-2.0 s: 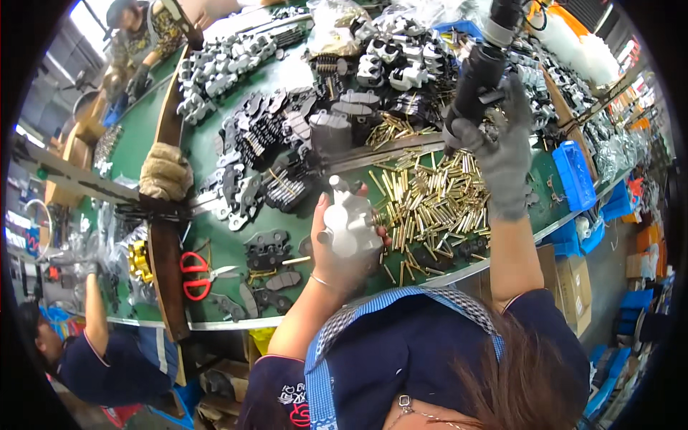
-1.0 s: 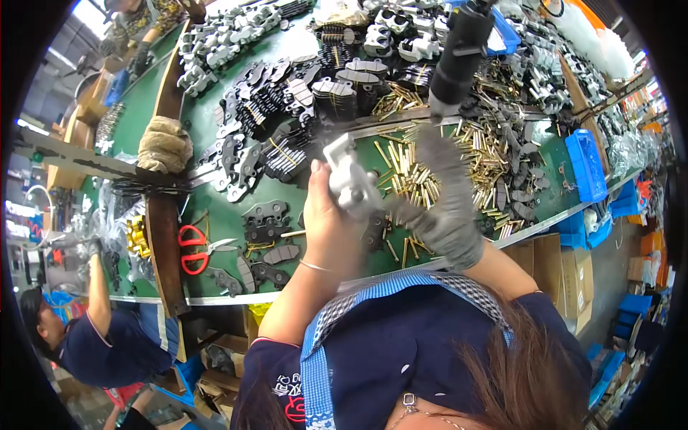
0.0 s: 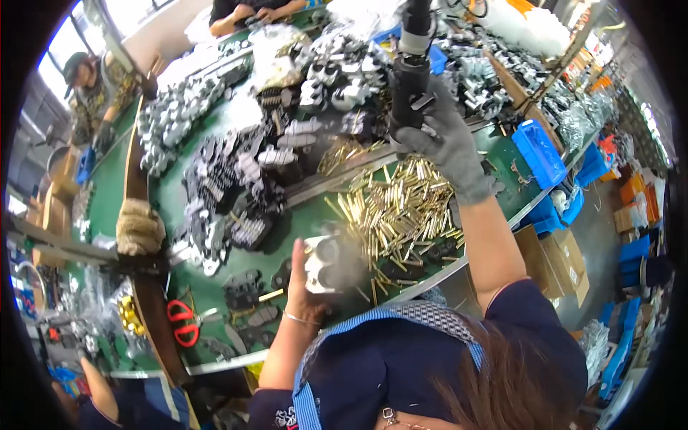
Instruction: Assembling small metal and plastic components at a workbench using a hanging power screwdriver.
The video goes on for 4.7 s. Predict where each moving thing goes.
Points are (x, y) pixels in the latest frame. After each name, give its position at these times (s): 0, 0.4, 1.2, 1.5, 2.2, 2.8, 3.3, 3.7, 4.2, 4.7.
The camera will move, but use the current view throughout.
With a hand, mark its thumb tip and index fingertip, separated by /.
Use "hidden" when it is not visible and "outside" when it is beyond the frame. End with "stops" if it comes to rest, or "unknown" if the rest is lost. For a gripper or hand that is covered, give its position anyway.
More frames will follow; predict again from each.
black hanging power screwdriver: (411, 77) (397, 148) (426, 178) (465, 174) (434, 179) (464, 154) (407, 166) stops
silver brake caliper: (328, 264) (361, 298) (383, 304) (385, 308) (386, 308) (387, 298) (405, 215) (462, 45) hidden hidden
silver brake caliper: hidden hidden hidden hidden hidden hidden hidden hidden (349, 93) (362, 83)
left hand: (295, 239)/(334, 231) (356, 267)/(376, 267) (382, 317)/(388, 285) (384, 318)/(392, 293) (383, 280)/(396, 279) (373, 270)/(387, 276) (383, 222)/(378, 193) (293, 247)/(298, 239) (305, 248)/(312, 245) (297, 271)/(304, 265)
right hand: (420, 117)/(430, 104) (355, 208)/(318, 165) (366, 285)/(342, 211) (386, 232)/(349, 195) (351, 301)/(314, 219) (383, 260)/(339, 227) (408, 221)/(394, 204) (474, 36)/(464, 34) (361, 92)/(351, 78) (368, 89)/(363, 72)

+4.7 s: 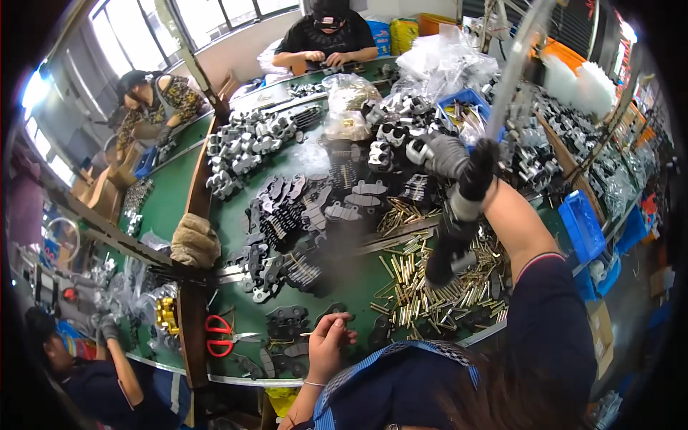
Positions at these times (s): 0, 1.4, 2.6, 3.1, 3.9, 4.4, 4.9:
black hanging power screwdriver: (454, 236) (444, 225) (469, 155) (435, 203) (455, 263) (448, 264) (461, 267)
silver brake caliper: (420, 152) (378, 336) (339, 289) (371, 352) (384, 338) (387, 336) (401, 341)
left hand: (339, 320)/(346, 316) (358, 302)/(395, 309) (311, 290)/(332, 259) (329, 324)/(384, 314) (355, 327)/(394, 317) (359, 326)/(396, 316) (375, 326)/(408, 324)
right hand: (425, 158)/(421, 140) (384, 291)/(377, 224) (415, 306)/(412, 263) (411, 251)/(408, 215) (415, 302)/(387, 233) (410, 308)/(388, 244) (433, 320)/(402, 275)

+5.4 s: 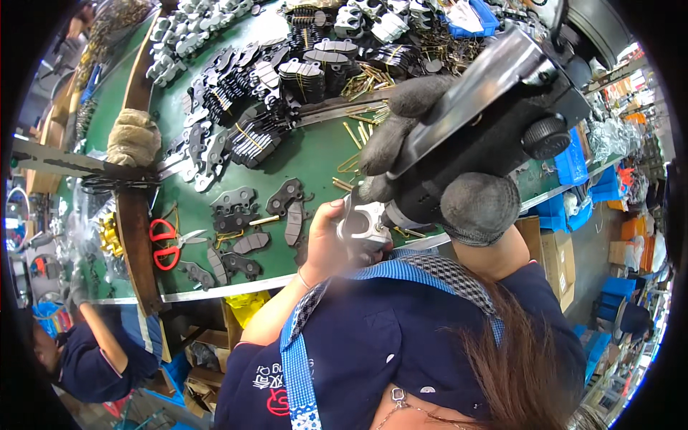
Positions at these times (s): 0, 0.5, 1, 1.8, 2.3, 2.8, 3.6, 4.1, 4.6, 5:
black hanging power screwdriver: (484, 145) (475, 141) (486, 147) (559, 162) outside stops
silver brake caliper: (363, 223) (366, 225) (363, 221) (374, 224) (445, 171) (530, 5) hidden hidden hidden hidden
silver brake caliper: hidden hidden hidden hidden hidden hidden (373, 11) (386, 34) (400, 32) (390, 32)
left hand: (332, 202)/(376, 200) (335, 201)/(381, 198) (332, 201)/(378, 203) (349, 201)/(373, 203) (402, 184)/(415, 138) (302, 190)/(304, 175) (301, 190)/(306, 187) (286, 206)/(293, 200) (290, 215)/(297, 207) (283, 219)/(289, 208)
right hand: (458, 209)/(399, 77) (421, 207)/(379, 91) (447, 202)/(400, 82) (526, 230)/(492, 139) (475, 162)/(440, 139) (542, 7)/outside (366, 33)/(369, 8) (386, 36)/(384, 13) (385, 11)/(388, 4) (385, 16)/(397, 9)

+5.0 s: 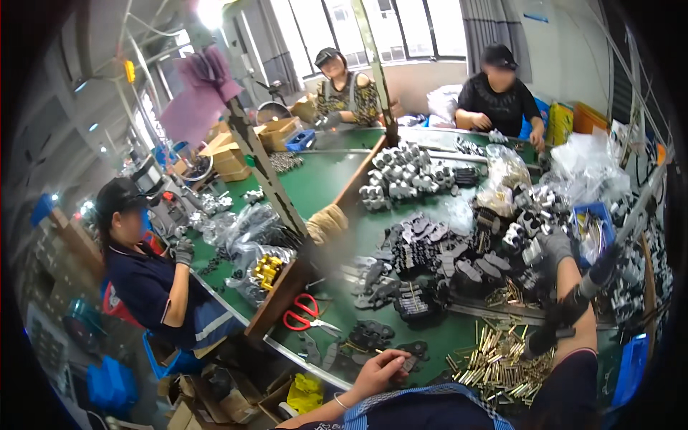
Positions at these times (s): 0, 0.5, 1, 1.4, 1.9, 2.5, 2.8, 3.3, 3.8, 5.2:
black hanging power screwdriver: (559, 317) (559, 317) (559, 317) (553, 326) (549, 310) (500, 308) (485, 336) (499, 332) (518, 342) (532, 274)
silver brake caliper: (535, 249) (533, 241) (483, 304) (445, 367) (440, 386) (432, 364) (432, 380) (435, 388) (440, 380) (481, 350)
left hand: (401, 359)/(408, 356) (429, 326)/(430, 314) (492, 325)/(483, 279) (443, 341)/(462, 346) (440, 360)/(461, 372) (423, 334)/(444, 341) (426, 350)/(454, 368) (439, 359)/(458, 380) (434, 358)/(457, 362) (483, 336)/(488, 324)
right hand: (536, 235)/(546, 228) (542, 231)/(543, 222) (482, 312)/(474, 295) (543, 297)/(523, 287) (559, 321)/(572, 285) (520, 299)/(498, 278) (475, 335)/(477, 302) (456, 337)/(483, 294) (482, 356)/(514, 293) (499, 357)/(524, 332)

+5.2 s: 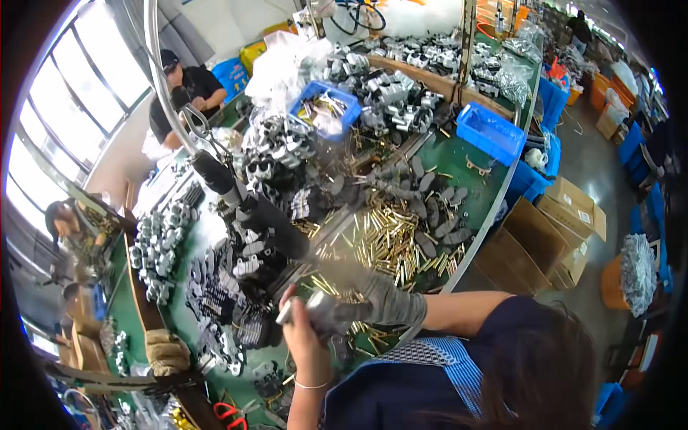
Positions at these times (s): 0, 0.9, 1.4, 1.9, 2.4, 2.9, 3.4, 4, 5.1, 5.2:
black hanging power screwdriver: (269, 224) (269, 224) (269, 224) (269, 224) (269, 224) (290, 245) (263, 281) (281, 259) (292, 281) (296, 282)
silver brake caliper: (317, 312) (321, 116) hidden hidden hidden hidden hidden hidden hidden hidden
silver brake caliper: (256, 194) (256, 194) (252, 197) (237, 198) (268, 293) (307, 340) (327, 340) (332, 338) (334, 342) (335, 343)
left hand: (303, 304)/(299, 287) (273, 344)/(275, 336) (279, 370)/(282, 363) (276, 335)/(275, 326) (264, 309)/(270, 284) (276, 346)/(307, 321) (301, 346)/(335, 333) (305, 342)/(337, 330) stops
right hand: (332, 303)/(326, 261) (330, 95)/(329, 88) (265, 203)/(250, 205) (250, 208)/(232, 190) (281, 222)/(264, 222) (285, 295)/(272, 246) (253, 339)/(239, 298) (261, 318)/(241, 262) (284, 352)/(248, 300) (284, 355)/(248, 303)

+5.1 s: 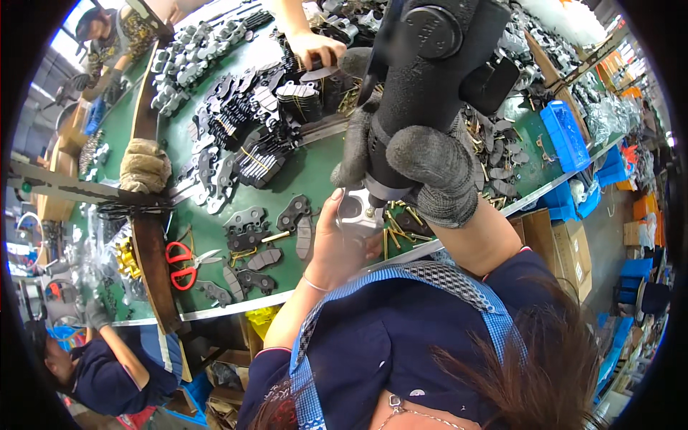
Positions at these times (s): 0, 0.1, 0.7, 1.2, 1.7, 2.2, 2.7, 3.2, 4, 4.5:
black hanging power screwdriver: (419, 91) (423, 95) (440, 130) (434, 29) stops
silver brake caliper: (360, 212) (360, 213) (382, 232) (375, 178) (489, 72) outside hidden hidden hidden hidden
silver brake caliper: hidden hidden hidden hidden hidden hidden (357, 18) (368, 43) (400, 141) (365, 162)
left hand: (333, 189)/(372, 202) (332, 190)/(372, 203) (363, 201)/(391, 214) (387, 179)/(386, 174) (385, 176)/(378, 146) (289, 179)/(283, 169) (282, 205)/(283, 200) (306, 176)/(310, 173) (313, 153)/(338, 147) (327, 175)/(359, 139)
right hand: (384, 159)/(353, 79) (377, 164)/(350, 82) (458, 191)/(369, 136) (440, 135)/(457, 99) (515, 66)/(493, 56) (483, 2)/(484, 2) (368, 26)/(364, 9) (439, 5)/outside (426, 119)/(360, 115) (379, 147)/(333, 172)

